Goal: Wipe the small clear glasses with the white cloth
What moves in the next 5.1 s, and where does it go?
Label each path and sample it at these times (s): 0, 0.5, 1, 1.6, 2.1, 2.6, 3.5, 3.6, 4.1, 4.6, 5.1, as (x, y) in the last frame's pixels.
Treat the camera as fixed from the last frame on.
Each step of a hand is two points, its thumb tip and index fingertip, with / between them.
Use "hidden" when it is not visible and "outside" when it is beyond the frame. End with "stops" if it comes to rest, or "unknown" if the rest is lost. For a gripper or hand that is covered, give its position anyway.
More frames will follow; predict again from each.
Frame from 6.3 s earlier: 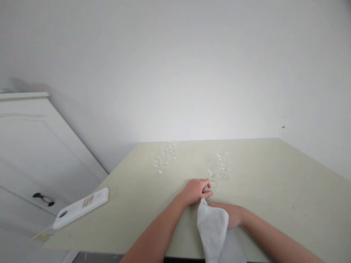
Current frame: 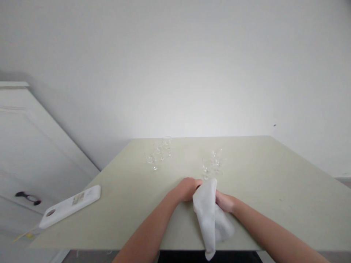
white cloth: (210, 213) (204, 220) (204, 223) (205, 226) (205, 226) (208, 215) (208, 198) (208, 197) (205, 198) (201, 190) (183, 175)
small clear stemmed glass: (206, 170) (206, 170) (206, 170) (219, 175) (223, 176) (226, 176) stops
small clear stemmed glass: (154, 161) (154, 161) (154, 161) (154, 161) (154, 161) (154, 161) (180, 168) (184, 172) (190, 179) (187, 176) (183, 177)
left hand: (201, 194)/(201, 192) (203, 189)/(196, 195) (210, 184)/(203, 170) (220, 187)/(219, 182) (223, 188)/(220, 182) (159, 157)/(136, 155) (185, 173)/(176, 162) (189, 179)/(182, 166) (193, 190)/(195, 172) (188, 186)/(189, 167) (183, 186)/(180, 182)
right hand: (205, 187)/(198, 200) (196, 204)/(191, 203) (198, 216)/(191, 212) (201, 221)/(192, 220) (201, 219)/(193, 219) (204, 202)/(196, 200) (204, 179)/(197, 184) (204, 177)/(197, 182) (199, 188)/(195, 180) (206, 174)/(199, 173) (181, 191)/(184, 162)

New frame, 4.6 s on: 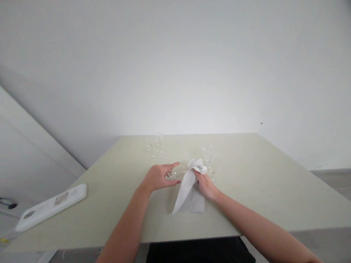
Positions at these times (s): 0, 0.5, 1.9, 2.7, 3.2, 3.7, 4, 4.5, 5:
white cloth: (190, 186) (173, 172) (180, 182) (187, 182) (185, 182) (185, 182) (189, 184) (188, 190) (187, 194)
left hand: (178, 182)/(179, 164) (174, 182)/(171, 179) (171, 161)/(172, 172) (171, 162)/(173, 169) (172, 162)/(173, 167) unknown
right hand: (195, 170)/(189, 169) (171, 187)/(174, 159) (179, 185)/(179, 172) (182, 174)/(186, 167) (181, 177)/(184, 166) (184, 179)/(181, 165) (186, 181)/(182, 173) (184, 184)/(181, 178) (183, 188)/(178, 181)

